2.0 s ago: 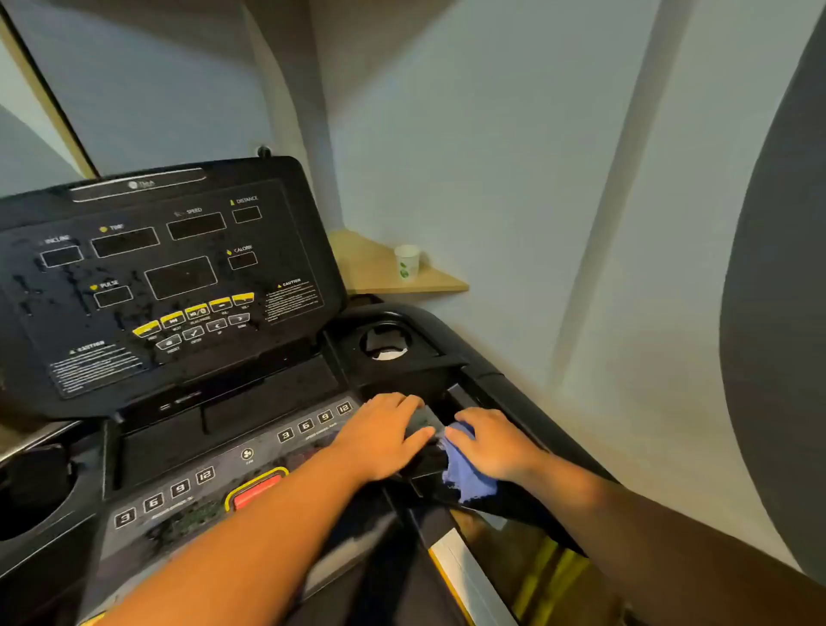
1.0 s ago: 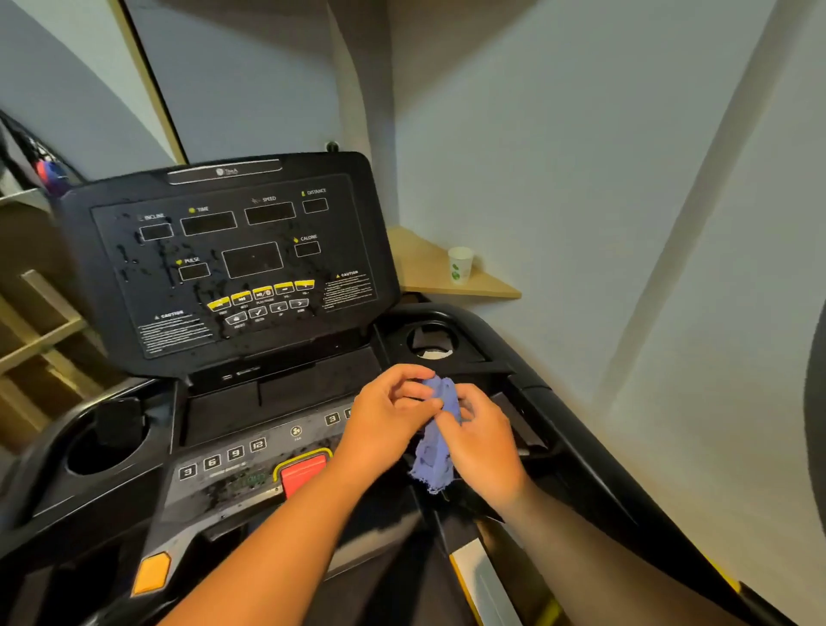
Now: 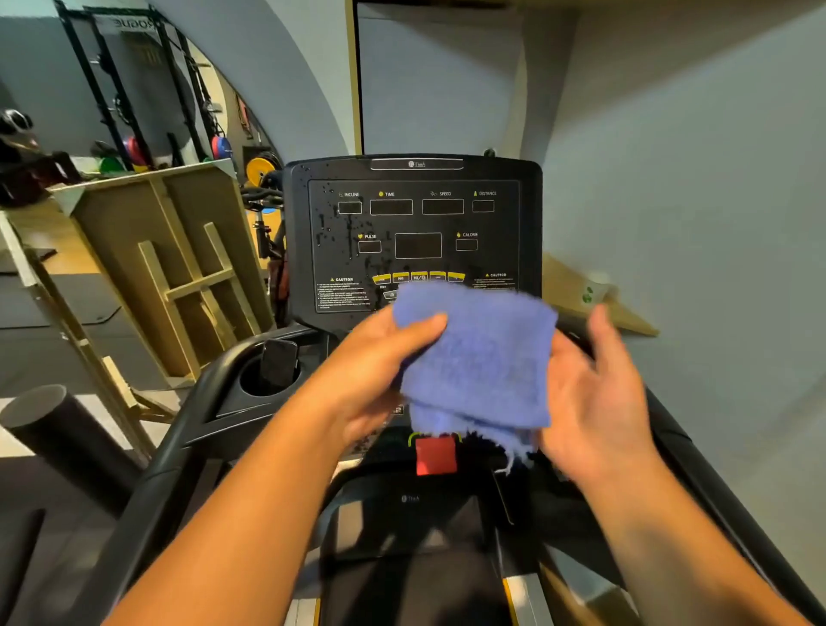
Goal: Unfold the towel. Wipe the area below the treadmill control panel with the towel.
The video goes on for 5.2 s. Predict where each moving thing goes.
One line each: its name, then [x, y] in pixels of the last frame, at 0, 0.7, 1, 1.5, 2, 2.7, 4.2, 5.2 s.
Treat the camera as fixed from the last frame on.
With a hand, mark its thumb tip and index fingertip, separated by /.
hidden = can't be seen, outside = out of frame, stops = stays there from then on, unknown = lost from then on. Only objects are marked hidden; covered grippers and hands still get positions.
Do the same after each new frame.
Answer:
blue towel: [478, 361] [521, 435] [546, 427] [503, 427] [513, 426] [459, 425] [484, 407] [514, 416]
left hand: [443, 327]/[454, 315] [389, 373]/[392, 372] [284, 426]/[292, 433] [279, 456]/[294, 465] [279, 459]/[294, 471] [282, 461]/[294, 475] [284, 464]/[288, 488] [285, 463]/[291, 486]
right hand: [578, 311]/[501, 313] [585, 393]/[524, 389] [546, 414]/[541, 410] [470, 456]/[488, 408] [486, 457]/[501, 409] [429, 457]/[448, 411] [465, 419]/[463, 396] [475, 435]/[502, 404]

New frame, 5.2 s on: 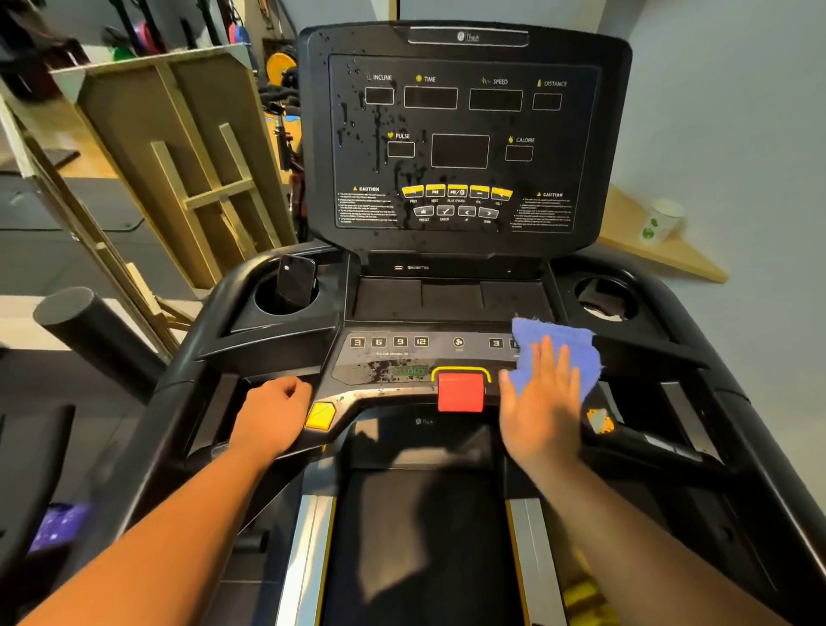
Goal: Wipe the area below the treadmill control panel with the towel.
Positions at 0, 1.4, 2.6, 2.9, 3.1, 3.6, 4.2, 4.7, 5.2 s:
blue towel: [554, 359] [410, 362] [568, 355] [425, 343] [355, 357] [576, 357] [371, 366] [380, 374] [341, 392]
right hand: [507, 375]/[540, 345] [397, 403]/[400, 358] [530, 377]/[561, 352] [375, 357]/[409, 322] [327, 406]/[334, 366] [542, 378]/[571, 349] [364, 418]/[357, 375] [370, 426]/[370, 382] [310, 448]/[321, 398]

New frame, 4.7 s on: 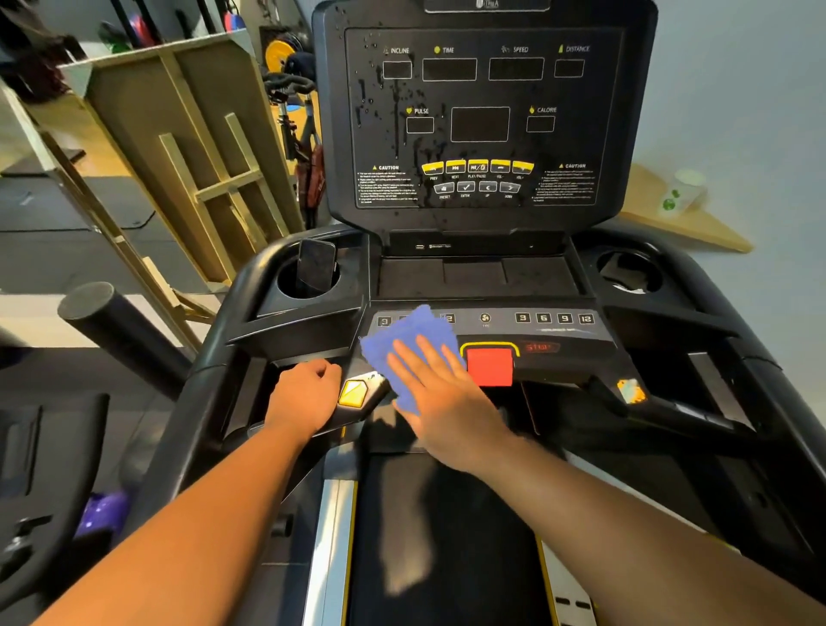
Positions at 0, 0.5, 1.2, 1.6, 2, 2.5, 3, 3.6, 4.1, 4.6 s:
blue towel: [409, 351] [372, 370] [384, 322] [396, 317] [417, 317] [453, 322] [403, 325] [390, 334] [563, 325] [439, 327]
right hand: [402, 401]/[399, 359] [344, 425]/[352, 376] [365, 362]/[375, 318] [380, 357]/[389, 315] [400, 356]/[409, 315] [436, 360]/[448, 320] [376, 368]/[385, 322] [354, 372]/[364, 324] [536, 360]/[556, 325] [417, 373]/[417, 335]

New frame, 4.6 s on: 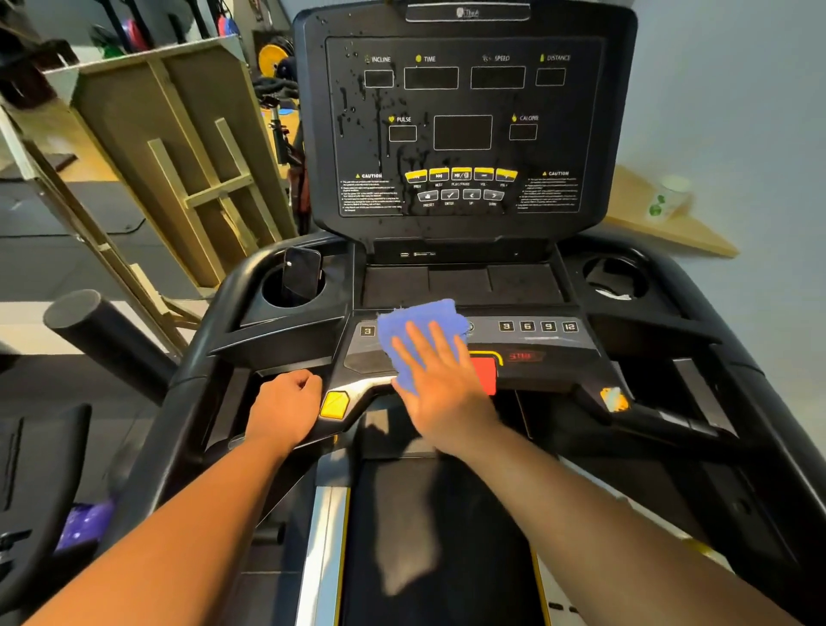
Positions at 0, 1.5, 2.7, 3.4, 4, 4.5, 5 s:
blue towel: [422, 337] [502, 348] [400, 333] [585, 342] [380, 346] [384, 392] [435, 287]
left hand: [309, 378]/[316, 401] [311, 378]/[319, 400] [310, 377]/[319, 398] [311, 377]/[319, 401] [313, 375]/[324, 391] [317, 358]/[337, 348] [302, 298]/[314, 295]
right hand: [400, 383]/[401, 345] [482, 396]/[493, 353] [362, 366]/[375, 319] [549, 371]/[574, 341] [350, 390]/[354, 346] [392, 373]/[378, 382] [471, 257]/[451, 247]

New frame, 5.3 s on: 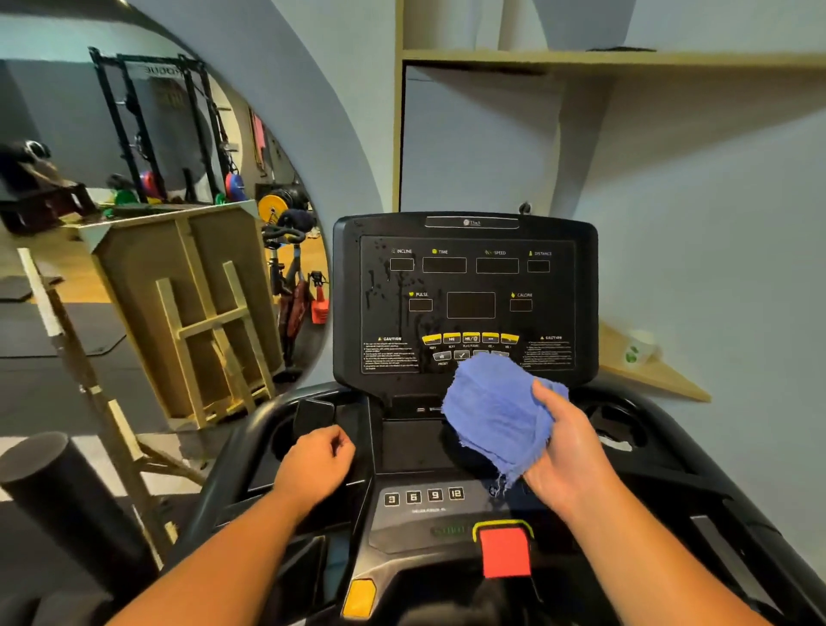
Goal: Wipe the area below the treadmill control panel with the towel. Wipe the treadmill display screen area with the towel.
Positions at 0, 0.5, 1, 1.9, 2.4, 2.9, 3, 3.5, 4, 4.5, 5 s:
blue towel: [497, 413] [520, 303] [407, 262] [391, 258] [384, 286] [395, 332] [419, 321] [375, 319] [403, 360] [443, 365] [412, 286]
right hand: [532, 386]/[507, 376] [530, 279]/[517, 292] [378, 298]/[382, 257] [389, 295]/[381, 255] [393, 327]/[376, 287] [403, 373]/[384, 336] [430, 360]/[409, 324] [375, 365]/[358, 329] [418, 397]/[389, 376] [455, 402]/[430, 371] [413, 325]/[400, 293]

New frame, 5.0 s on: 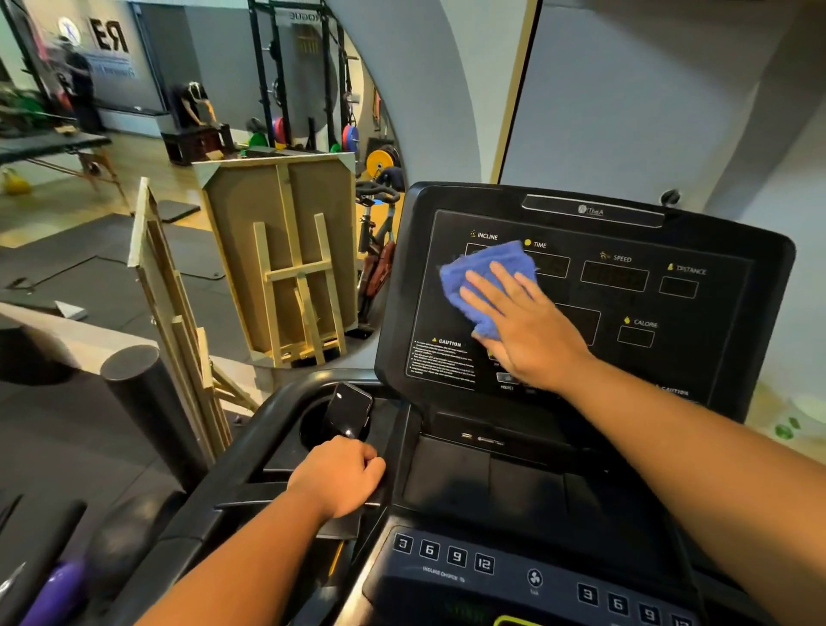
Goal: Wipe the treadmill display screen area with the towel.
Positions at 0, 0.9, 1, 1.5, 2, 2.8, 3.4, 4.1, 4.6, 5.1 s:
blue towel: [488, 283] [467, 227] [471, 255] [534, 191] [516, 233] [708, 247] [776, 261] [597, 256] [723, 293] [554, 286]
left hand: [378, 456]/[363, 484] [377, 456]/[361, 479] [376, 456]/[360, 480] [381, 452]/[364, 469] [378, 453]/[361, 471] [387, 452]/[380, 466] [385, 454]/[389, 464] [389, 449]/[385, 463] [385, 453]/[377, 472] [383, 454]/[378, 475]
right hand: [478, 333]/[471, 288] [443, 275]/[445, 229] [454, 307]/[452, 259] [489, 220]/[516, 177] [497, 282]/[502, 231] [644, 242]/[700, 226] [719, 291]/[767, 253] [575, 307]/[584, 256] [654, 293]/[711, 279] [530, 334]/[542, 279]

